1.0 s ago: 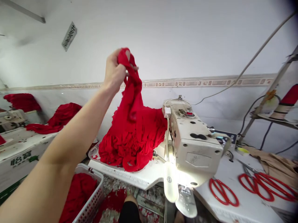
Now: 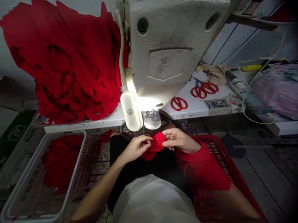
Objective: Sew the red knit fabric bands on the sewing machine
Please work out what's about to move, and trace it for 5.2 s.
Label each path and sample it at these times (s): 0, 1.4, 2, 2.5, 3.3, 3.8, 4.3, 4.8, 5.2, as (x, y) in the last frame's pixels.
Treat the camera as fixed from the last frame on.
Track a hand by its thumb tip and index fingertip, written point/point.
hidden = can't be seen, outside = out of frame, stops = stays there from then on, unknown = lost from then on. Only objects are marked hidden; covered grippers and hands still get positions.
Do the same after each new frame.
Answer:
red knit garment piece: (154, 146) (150, 137) (150, 143) (146, 158) (149, 148) (148, 143) (152, 137) (151, 135) (138, 138)
left hand: (151, 146)/(155, 143) (147, 151)/(149, 148) (153, 158)/(153, 160) (147, 150)/(145, 151) (142, 139)/(148, 136) (144, 127)/(144, 132) (145, 114)/(137, 120) (141, 120)/(143, 122) (130, 122)/(128, 125)
right hand: (162, 145)/(158, 142) (165, 132)/(160, 126) (157, 136)/(154, 126) (156, 153)/(156, 155) (160, 138)/(161, 141) (162, 127)/(162, 131) (167, 115)/(167, 120) (167, 120)/(166, 121) (157, 133)/(158, 138)

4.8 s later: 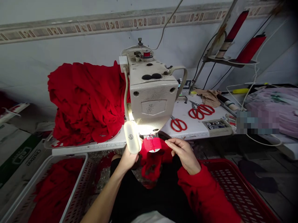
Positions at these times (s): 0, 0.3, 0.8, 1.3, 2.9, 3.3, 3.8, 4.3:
red knit garment piece: (152, 158) (140, 161) (154, 176) (154, 179) (152, 151) (146, 159) (151, 171) (155, 165)
left hand: (142, 142)/(144, 144) (132, 145)/(130, 147) (147, 173)/(146, 175) (153, 169)/(152, 170) (139, 146)/(139, 150) (150, 183)/(150, 184) (141, 171)/(147, 169) (131, 161)/(131, 160)
right hand: (167, 142)/(166, 143) (158, 156)/(159, 162) (150, 175)/(156, 188) (158, 172)/(159, 176) (166, 144)/(166, 148) (146, 185)/(147, 185) (151, 180)/(152, 185) (172, 146)/(174, 150)

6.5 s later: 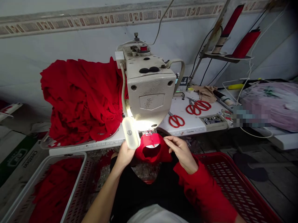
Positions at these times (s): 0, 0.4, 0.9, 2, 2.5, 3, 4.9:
red knit garment piece: (151, 149) (139, 153) (156, 176) (150, 161) (151, 152) (149, 153) hidden
left hand: (140, 140)/(141, 140) (132, 144)/(131, 148) (150, 172)/(153, 166) (144, 146)/(145, 149) unknown
right hand: (165, 139)/(164, 140) (151, 156)/(151, 158) (150, 186)/(164, 189) (161, 145)/(160, 148) (163, 132)/(164, 136) (165, 139)/(164, 139) unknown

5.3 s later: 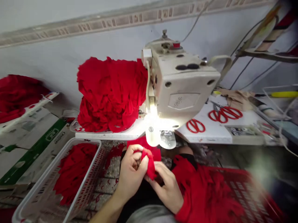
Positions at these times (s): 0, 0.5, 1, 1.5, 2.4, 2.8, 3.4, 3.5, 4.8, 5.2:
red knit garment piece: (147, 157) (173, 178) (169, 170) (167, 166) (170, 155) (167, 151) (156, 152) (157, 152) (166, 160) (166, 152)
left hand: (146, 155)/(143, 150) (168, 188)/(167, 190) (166, 165)/(164, 170) (157, 152)/(161, 154) unknown
right hand: (150, 177)/(148, 171) (173, 185)/(172, 185) (173, 167)/(173, 171) (178, 157)/(177, 162) (186, 136)/(184, 138) (185, 141)/(183, 141) (163, 158)/(163, 156) (164, 159)/(163, 156) (176, 150)/(175, 155) (178, 138)/(179, 143)

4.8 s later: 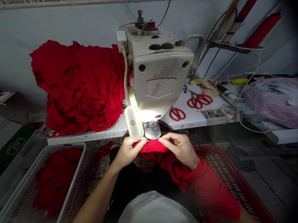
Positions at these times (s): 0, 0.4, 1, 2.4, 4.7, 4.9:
red knit garment piece: (152, 151) (152, 143) (153, 140) (158, 151) (153, 139) (149, 141)
left hand: (146, 141)/(148, 144) (146, 128)/(143, 130) (141, 132)/(140, 134) (124, 147)/(122, 142) unknown
right hand: (160, 139)/(160, 144) (162, 128)/(163, 132) (165, 131)/(165, 137) (177, 135)/(178, 139) (166, 131)/(166, 136) (168, 135)/(166, 135)

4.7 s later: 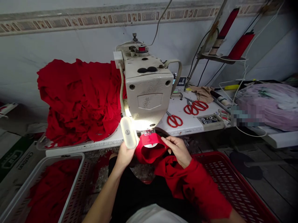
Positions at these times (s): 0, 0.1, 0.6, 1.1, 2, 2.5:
red knit garment piece: (151, 147) (147, 150) (144, 154) (165, 181) (149, 159) (151, 152)
right hand: (163, 139)/(164, 144) (165, 143)/(164, 143) (148, 160)/(147, 155) (156, 195)/(167, 191) (156, 144)/(157, 148) (160, 133)/(162, 138)

